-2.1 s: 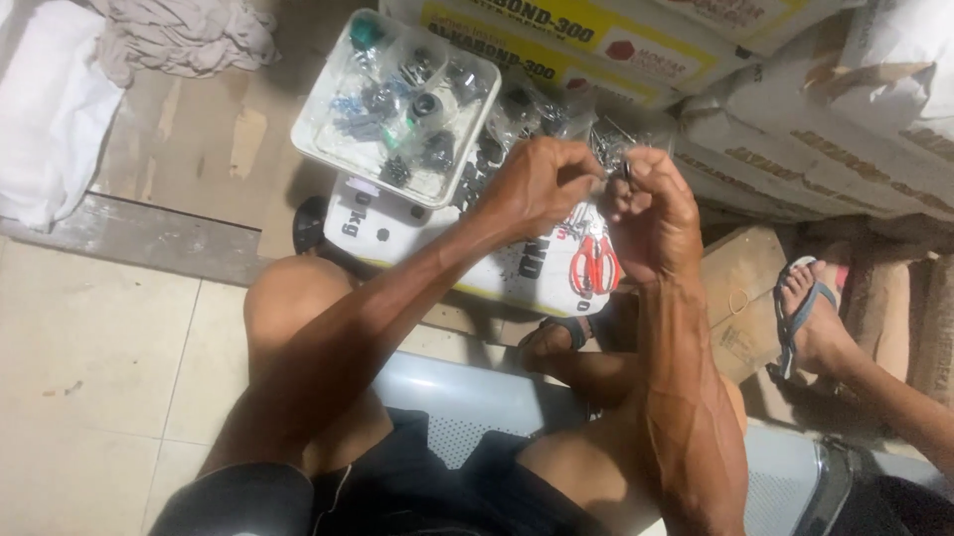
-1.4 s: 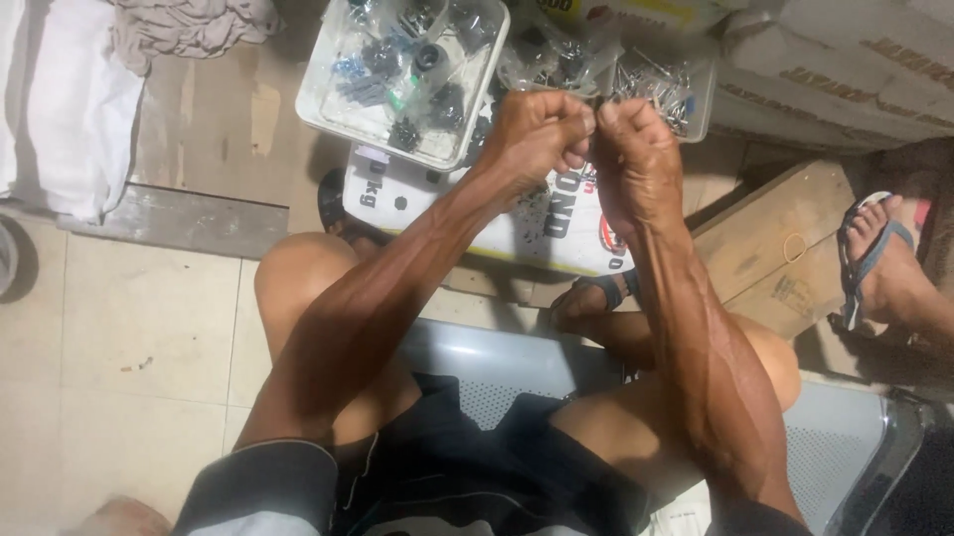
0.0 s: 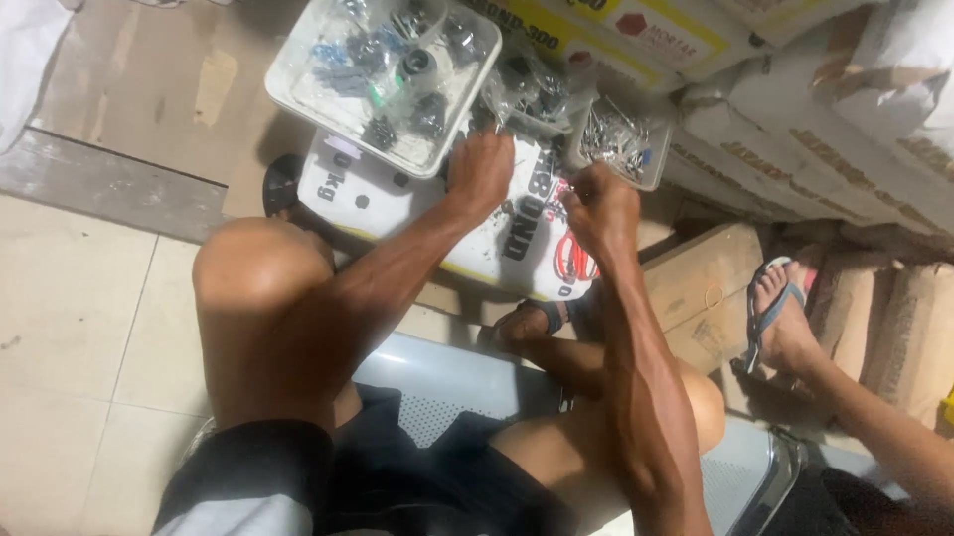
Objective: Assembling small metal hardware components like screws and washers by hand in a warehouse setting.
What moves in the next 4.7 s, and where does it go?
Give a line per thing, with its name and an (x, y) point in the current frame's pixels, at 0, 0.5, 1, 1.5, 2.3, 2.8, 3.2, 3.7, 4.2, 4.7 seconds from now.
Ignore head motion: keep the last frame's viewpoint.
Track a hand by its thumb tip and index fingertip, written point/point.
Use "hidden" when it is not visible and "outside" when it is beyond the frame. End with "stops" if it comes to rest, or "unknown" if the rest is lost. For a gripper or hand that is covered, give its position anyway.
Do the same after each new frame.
small metal pin fastener: hidden hidden hidden (581, 136) (618, 133) (605, 133) (579, 153) (563, 162) hidden hidden
left hand: (496, 162)/(499, 166) (567, 104)/(571, 122) (587, 115)/(588, 136) (569, 149)/(578, 153) (590, 146)/(598, 162) (604, 136)/(592, 130) (572, 160)/(572, 166) (547, 144)/(543, 128) (549, 141)/(548, 124) (544, 175)/(545, 166)
right hand: (560, 198)/(565, 187) (558, 201)/(559, 213) (525, 185)/(524, 194) (575, 163)/(575, 156) (615, 137)/(613, 133) (602, 143)/(603, 144) (587, 151)/(583, 146) (562, 161)/(559, 163) (524, 168)/(523, 175) (558, 164)/(555, 149)

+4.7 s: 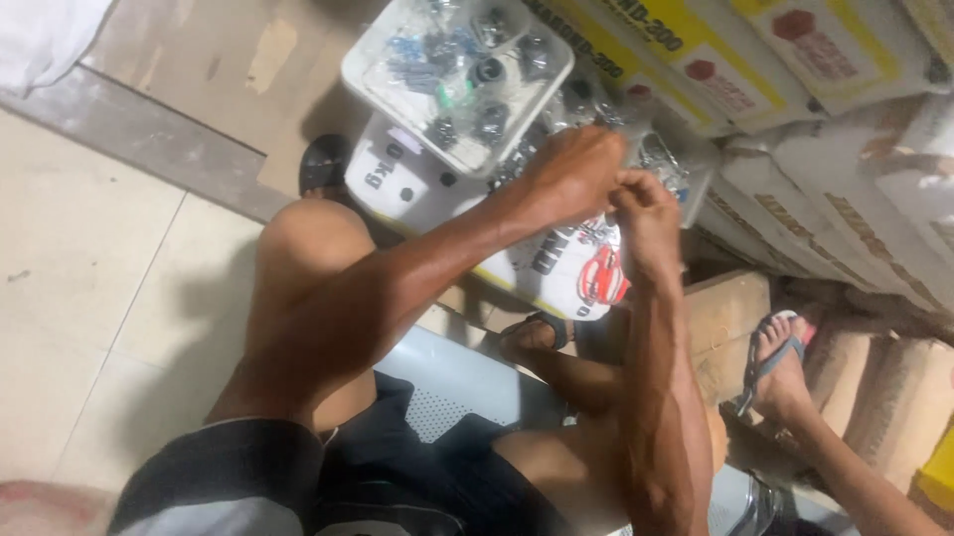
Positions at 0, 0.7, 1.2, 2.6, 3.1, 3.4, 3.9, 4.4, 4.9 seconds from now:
small metal pin fastener: hidden (692, 172) (656, 176) hidden hidden hidden hidden hidden hidden
left hand: (604, 201)/(605, 193) (672, 184)/(674, 193) (621, 178)/(627, 191) (633, 88)/(630, 120) (594, 151)/(593, 181) (622, 137)/(623, 157) (621, 146)/(619, 166) (619, 159)/(617, 180) (648, 165)/(656, 157)
right hand: (614, 192)/(614, 177) (719, 174)/(703, 170) (668, 178)/(667, 182) (620, 200)/(607, 211) (592, 218)/(595, 231) (603, 221)/(599, 229) (555, 215)/(556, 229) (543, 222)/(546, 225) (647, 175)/(663, 185)

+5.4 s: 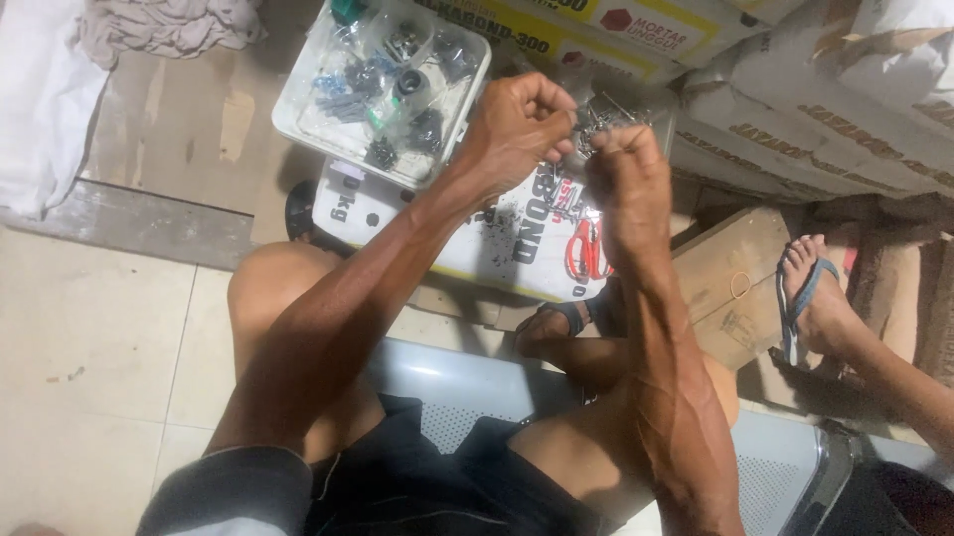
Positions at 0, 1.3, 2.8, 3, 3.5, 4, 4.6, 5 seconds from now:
small metal pin fastener: hidden hidden hidden (566, 120) (593, 159) (547, 148) (546, 138) (548, 126)
left hand: (569, 117)/(572, 113) (558, 118)/(566, 125) (500, 209)/(497, 198) (483, 183)/(487, 175) (483, 175)/(483, 176) (517, 147)/(526, 142) (533, 142)/(547, 136) (540, 119)/(547, 117)
right hand: (606, 146)/(601, 150) (573, 151)/(573, 135) (526, 143)/(532, 143) (559, 132)/(561, 128) (612, 172)/(607, 156) (566, 156)/(559, 157) (559, 148)/(550, 147) (541, 138)/(557, 122)

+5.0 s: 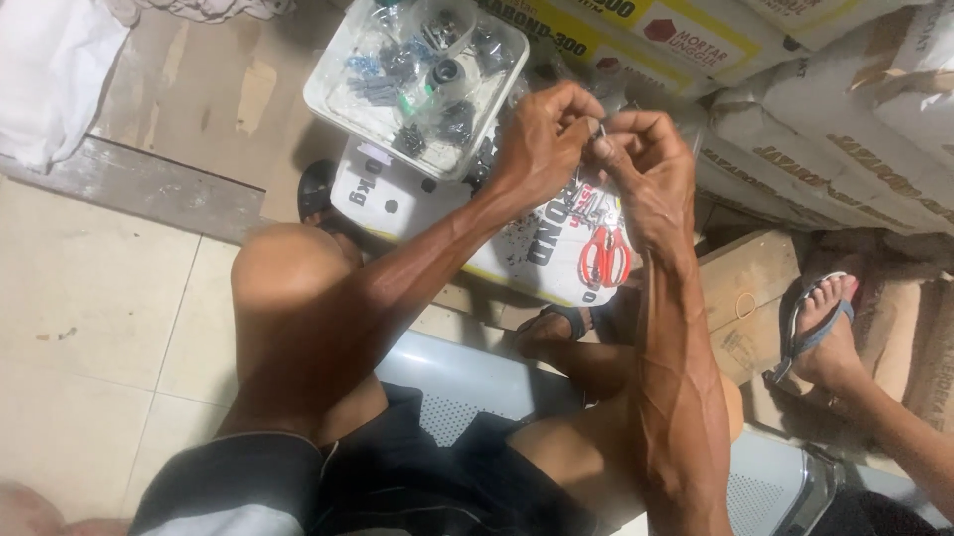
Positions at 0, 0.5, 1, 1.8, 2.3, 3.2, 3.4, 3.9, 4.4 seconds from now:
small metal pin fastener: hidden hidden hidden (600, 176) (588, 158) (594, 145) (577, 144) hidden hidden
left hand: (591, 122)/(598, 121) (558, 174)/(546, 166) (514, 182)/(516, 183) (549, 170)/(550, 174) (573, 137)/(574, 126) (583, 147)/(603, 151) (577, 171)/(576, 170) (508, 207)/(509, 207) (509, 177)/(513, 180)
right hand: (596, 142)/(612, 127) (564, 179)/(568, 178) (579, 212)/(576, 203) (605, 181)/(602, 166) (602, 165)/(601, 155) (593, 139)/(595, 134) (560, 162)/(562, 156) (593, 197)/(586, 188) (578, 222)/(580, 208)

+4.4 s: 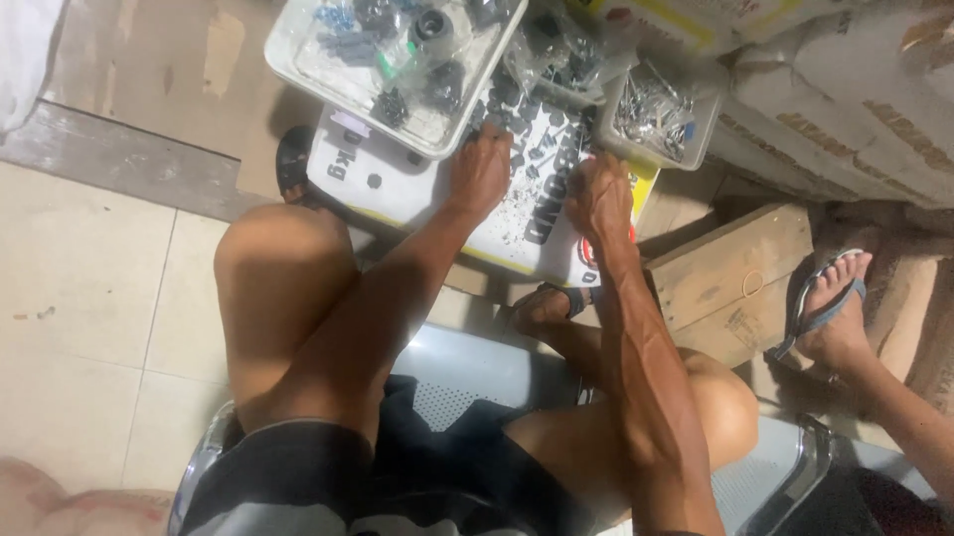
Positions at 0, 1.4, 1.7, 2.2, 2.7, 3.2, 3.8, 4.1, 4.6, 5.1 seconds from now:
small metal pin fastener: hidden (637, 195) (663, 165) (615, 148) (612, 151) (616, 123) hidden hidden hidden hidden
small black washer: hidden hidden hidden (590, 102) (595, 109) (610, 123) hidden hidden hidden hidden
left hand: (500, 149)/(504, 152) (518, 154)/(517, 163) (552, 145)/(555, 157) (586, 104)/(586, 95) (593, 105)/(595, 100) (593, 115)/(610, 119) (551, 177)/(550, 159) (495, 195)/(494, 185) (503, 176)/(500, 181) (555, 153)/(556, 160)
right hand: (576, 197)/(579, 181) (639, 189)/(641, 182) (671, 174)/(678, 152) (626, 157)/(631, 140) (621, 155)/(627, 144) (618, 133)/(632, 100) (549, 175)/(556, 168) (575, 190)/(576, 177) (578, 197)/(564, 196) (633, 149)/(636, 131)

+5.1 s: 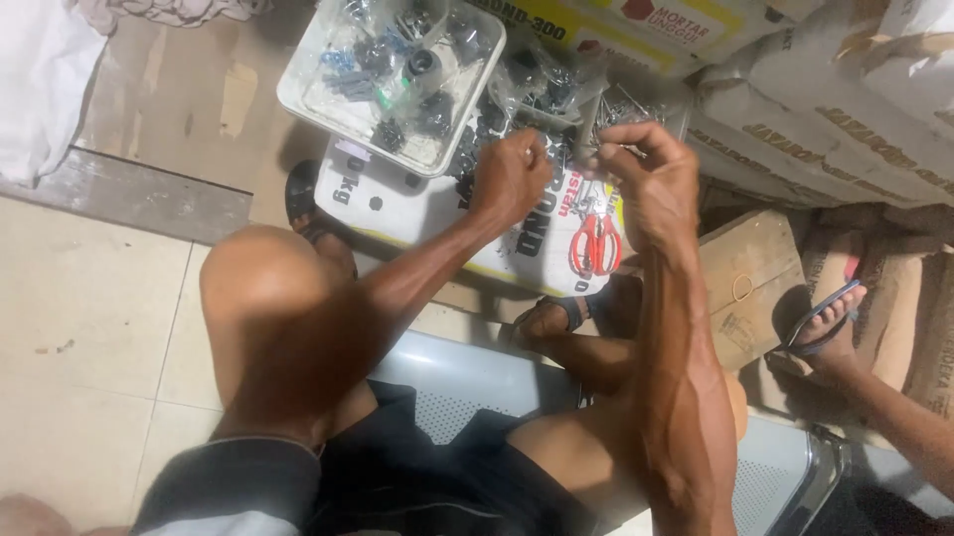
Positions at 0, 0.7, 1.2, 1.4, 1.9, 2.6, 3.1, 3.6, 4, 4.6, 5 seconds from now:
small metal pin fastener: (590, 147) (577, 138) (580, 128) (558, 145) hidden hidden hidden hidden hidden hidden hidden
small metal pin fastener: hidden hidden hidden hidden hidden hidden (557, 169) (540, 159) (549, 155) (543, 187) hidden
small black washer: hidden (550, 125) (574, 129) hidden hidden hidden hidden hidden hidden hidden hidden
left hand: (540, 162)/(542, 167) (539, 124)/(539, 117) (563, 133)/(577, 131) (544, 162)/(556, 148) (511, 193)/(512, 189) (498, 184)/(502, 188) (532, 157)/(538, 151) (521, 140)/(523, 131) (541, 145)/(548, 149) (528, 197)/(538, 191) (496, 220)/(495, 220)
right hand: (606, 151)/(608, 134) (584, 136)/(591, 121) (573, 135)/(584, 112) (562, 158)/(565, 147) (573, 187)/(571, 185) (571, 201)/(570, 196) (568, 170)/(562, 157) (550, 161)/(546, 146) (554, 160)/(558, 157) (547, 185)/(549, 182) (574, 200)/(567, 195)

